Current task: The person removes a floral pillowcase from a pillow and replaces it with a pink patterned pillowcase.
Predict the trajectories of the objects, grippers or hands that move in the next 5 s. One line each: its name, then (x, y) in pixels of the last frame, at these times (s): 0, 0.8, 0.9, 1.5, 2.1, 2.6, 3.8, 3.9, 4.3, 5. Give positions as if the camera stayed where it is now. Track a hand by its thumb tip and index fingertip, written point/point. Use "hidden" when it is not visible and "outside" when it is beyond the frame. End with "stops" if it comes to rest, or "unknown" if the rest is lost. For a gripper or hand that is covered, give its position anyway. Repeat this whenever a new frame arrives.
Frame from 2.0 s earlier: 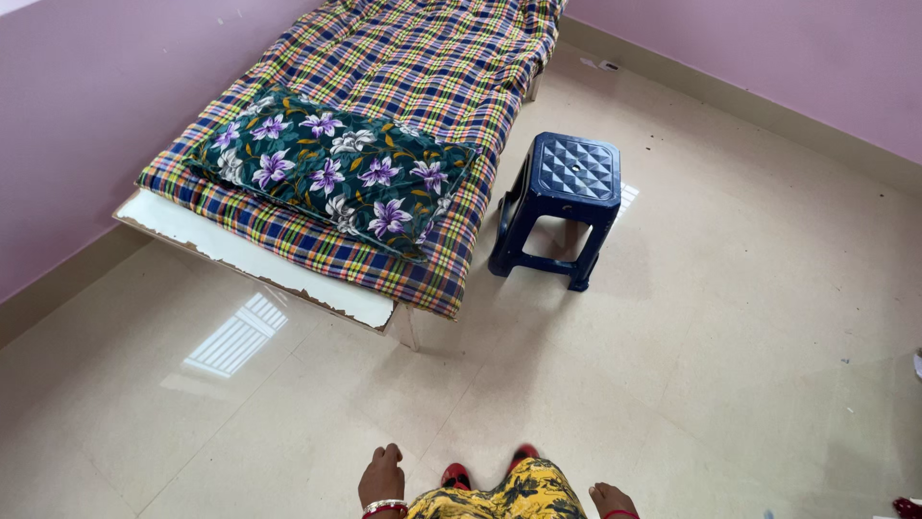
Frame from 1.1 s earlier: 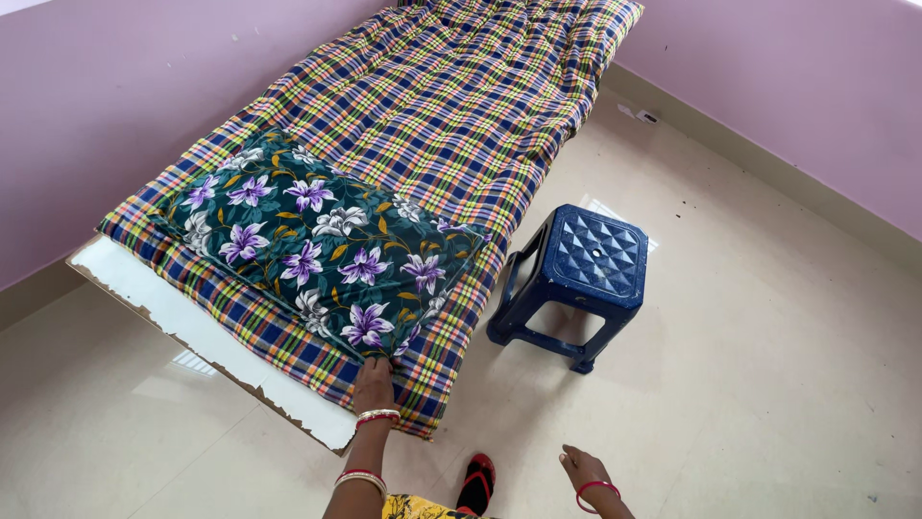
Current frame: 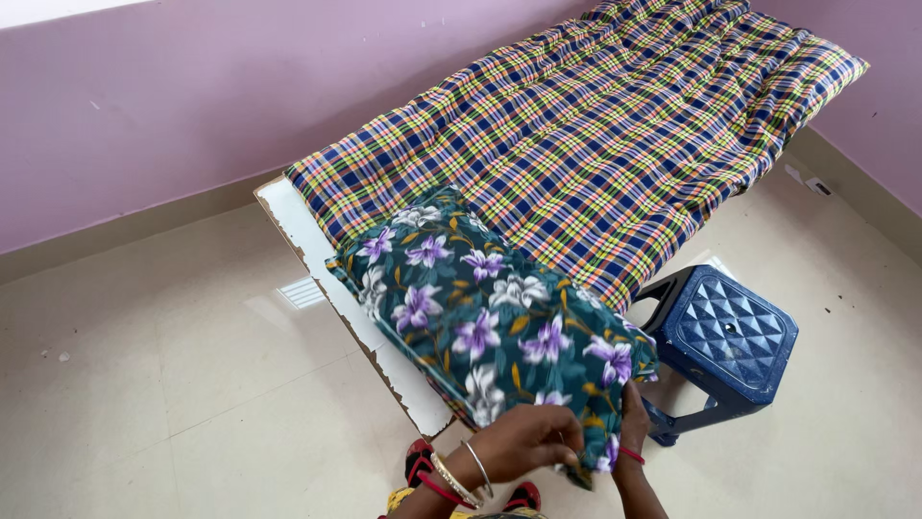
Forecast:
dark green floral pillowcase: (487, 324) (472, 326) (474, 326) (470, 329) (479, 316) (515, 344) (486, 352) (486, 352) (485, 347) (507, 352)
pink patterned pillow: hidden hidden hidden (354, 277) (391, 339) (427, 308) (412, 319) (413, 319) (398, 325) (448, 308)
left hand: (574, 460)/(574, 447) (467, 364)/(462, 361) (458, 348)/(452, 342) (360, 298)/(349, 293) (450, 406)/(451, 382) (414, 307)/(397, 285) (473, 262)/(460, 267) (477, 267)/(461, 265) (444, 265)/(448, 226) (486, 251)/(470, 222)
right hand: (612, 391)/(622, 373) (610, 401)/(616, 399) (619, 404)/(620, 406) (628, 421)/(628, 430) (448, 341)/(481, 327) (491, 330)/(498, 320) (454, 334)/(474, 330) (452, 333)/(477, 334) (452, 310)/(480, 309) (583, 344)/(585, 354)

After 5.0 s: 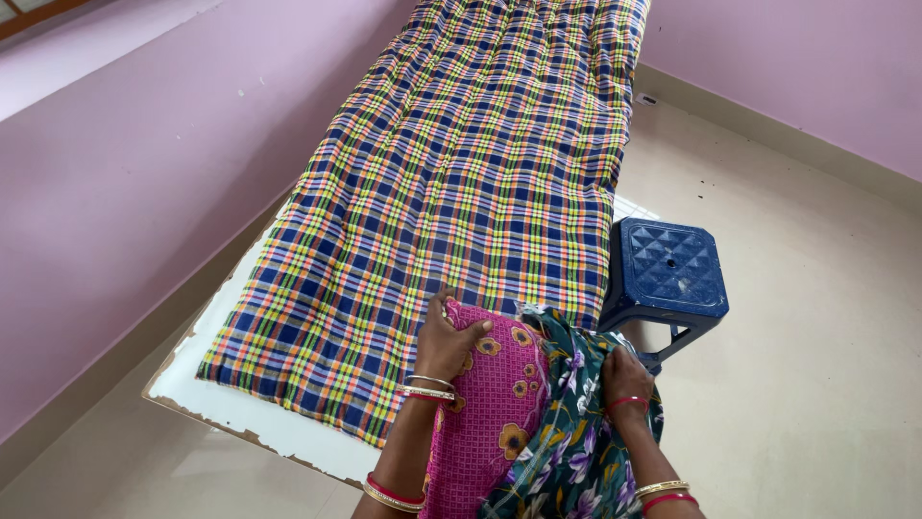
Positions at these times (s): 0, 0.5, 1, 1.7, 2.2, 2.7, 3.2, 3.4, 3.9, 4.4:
dark green floral pillowcase: (576, 418) (563, 423) (561, 413) (553, 398) (511, 420) (523, 425) (496, 431) (476, 386) (434, 349) (423, 345)
pink patterned pillow: (487, 404) (425, 378) (438, 364) (409, 363) (368, 408) (382, 434) (328, 483) (281, 445) (263, 430) (271, 427)
left hand: (493, 324)/(449, 296) (431, 424)/(387, 403) (407, 428)/(430, 426) (311, 380)/(328, 365) (372, 423)/(353, 394) (417, 372)/(414, 343) (355, 416)/(336, 425) (276, 391)/(258, 409) (370, 428)/(342, 388) (340, 468)/(336, 432)
right hand: (607, 349)/(613, 356) (532, 470)/(570, 422) (560, 452)/(567, 445) (595, 430)/(604, 432) (528, 363)/(551, 329) (535, 351)/(542, 351) (635, 378)/(632, 383) (603, 335)/(604, 351) (520, 361)/(551, 360) (556, 327)/(558, 341)

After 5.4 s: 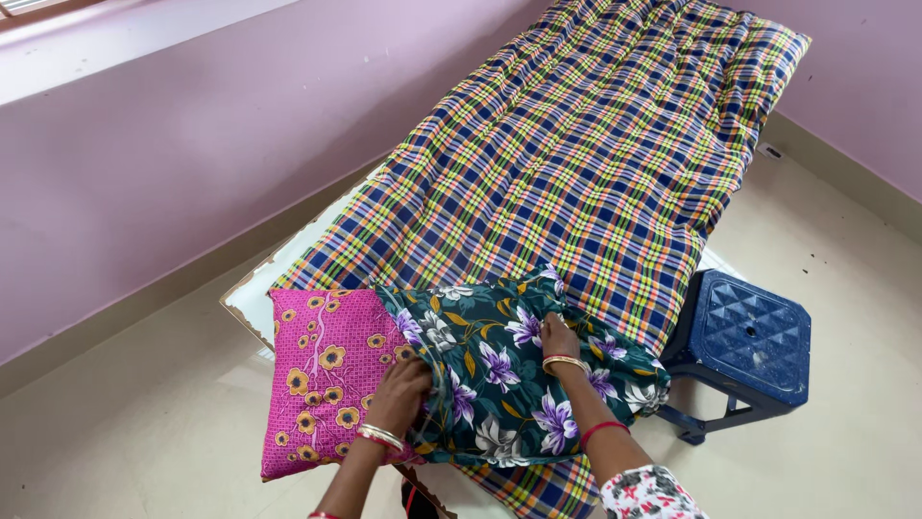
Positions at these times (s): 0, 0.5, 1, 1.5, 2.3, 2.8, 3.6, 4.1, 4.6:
dark green floral pillowcase: (511, 368) (514, 397) (496, 386) (548, 349) (511, 333) (532, 282) stops
pink patterned pillow: (334, 375) (332, 389) (308, 416) (319, 391) (173, 400) (449, 345) (633, 311) (586, 413) (584, 361)
left hand: (417, 385)/(426, 376) (385, 325)/(384, 303) (363, 374)/(336, 365) (248, 393)/(220, 406) (102, 431)/(94, 462) (442, 481)/(409, 474) (571, 351)/(596, 288) (599, 468)/(595, 397) (538, 311)/(532, 278)
right hand: (541, 323)/(547, 324) (558, 359)/(573, 355) (598, 293)/(604, 306) (648, 292)/(652, 302) (508, 359)/(525, 327) (530, 342)/(520, 315) (606, 368)/(601, 340) (631, 391)/(623, 359) (663, 387)/(631, 349)

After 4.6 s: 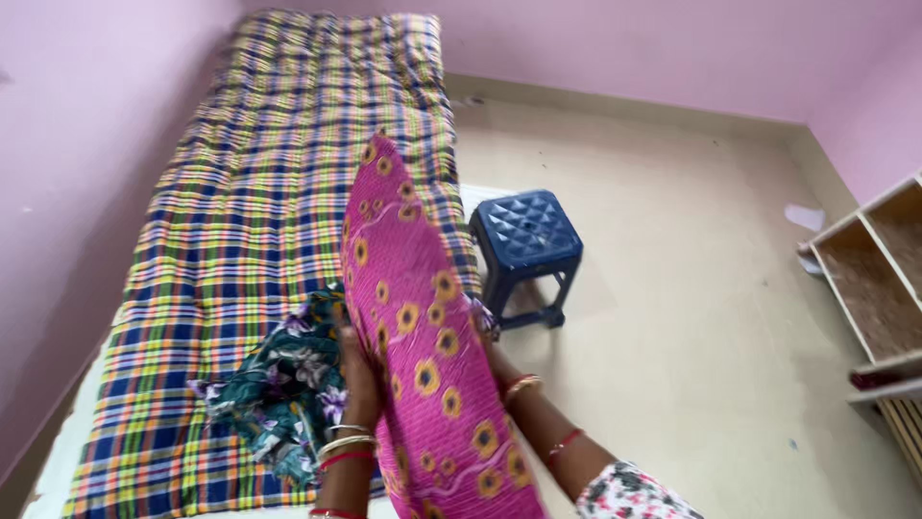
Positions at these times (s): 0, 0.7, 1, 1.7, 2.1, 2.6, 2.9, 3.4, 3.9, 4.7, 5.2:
pink patterned pillow: (421, 346) (394, 362) (416, 409) (417, 415) (417, 429) (424, 401) (407, 341) (405, 399) (405, 400) (401, 417) (408, 408)
left hand: (357, 338)/(339, 315) (420, 442)/(408, 421) (418, 443)/(382, 412) (371, 416)/(354, 385) (391, 366)/(382, 343) (321, 354)/(319, 355) (308, 421)/(303, 423) (356, 453)/(331, 430) (303, 443)/(261, 433) (378, 377)/(358, 354) (265, 412)/(259, 424)
right hand: (477, 321)/(448, 310) (423, 409)/(413, 356) (408, 462)/(402, 420) (457, 378)/(456, 344) (445, 368)/(451, 339) (501, 330)/(518, 329) (523, 380)/(531, 362) (504, 372)/(518, 355) (493, 355)/(516, 333) (409, 382)/(406, 350) (459, 322)/(478, 325)

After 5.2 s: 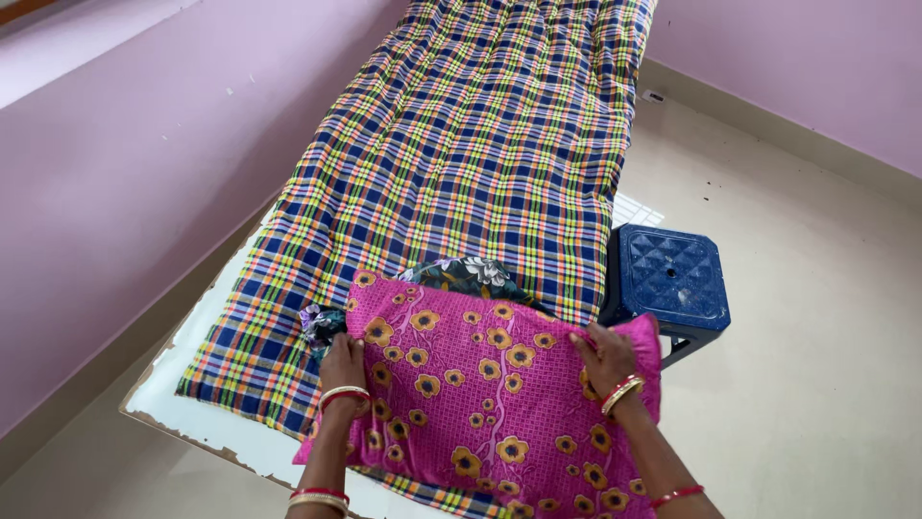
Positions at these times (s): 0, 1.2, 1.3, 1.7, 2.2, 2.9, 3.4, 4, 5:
pink patterned pillow: (487, 396) (448, 412) (454, 403) (457, 420) (467, 413) (456, 382) (432, 433) (423, 448) (473, 439)
left hand: (360, 338)/(352, 346) (392, 429)/(366, 393) (342, 410)/(309, 388) (413, 389)/(401, 356) (341, 378)/(329, 384) (473, 399)/(462, 369) (372, 448)/(343, 415) (332, 386)/(308, 364) (379, 415)/(349, 387)
right hand: (571, 335)/(589, 347) (473, 434)/(478, 392) (532, 409)/(552, 372) (427, 360)/(426, 330) (551, 341)/(573, 351) (515, 461)/(529, 441) (485, 472)/(497, 422) (499, 429)/(521, 389) (576, 387)/(593, 368)

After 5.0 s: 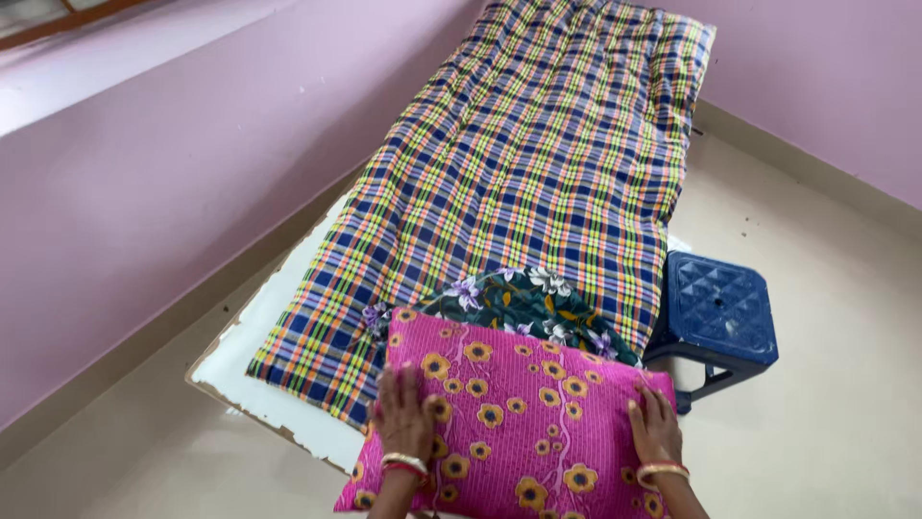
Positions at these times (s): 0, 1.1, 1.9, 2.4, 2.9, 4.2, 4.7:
dark green floral pillowcase: (516, 304) (516, 304) (516, 304) (516, 304) (516, 304) (539, 279) (591, 264)
pink patterned pillow: (519, 425) (514, 417) (551, 369) (540, 412) (516, 407) (507, 407) (507, 407)
left hand: (430, 392)/(404, 362) (456, 324)/(451, 324) (514, 410)/(517, 374) (428, 391)/(409, 359) (461, 364)/(446, 329) (498, 329)/(488, 307) (500, 299)/(499, 279)
right hand: (621, 385)/(637, 369) (600, 370)/(614, 371) (633, 430)/(641, 418) (628, 436)/(649, 410) (583, 382)/(579, 352) (565, 312)/(583, 285) (599, 294)/(592, 276)

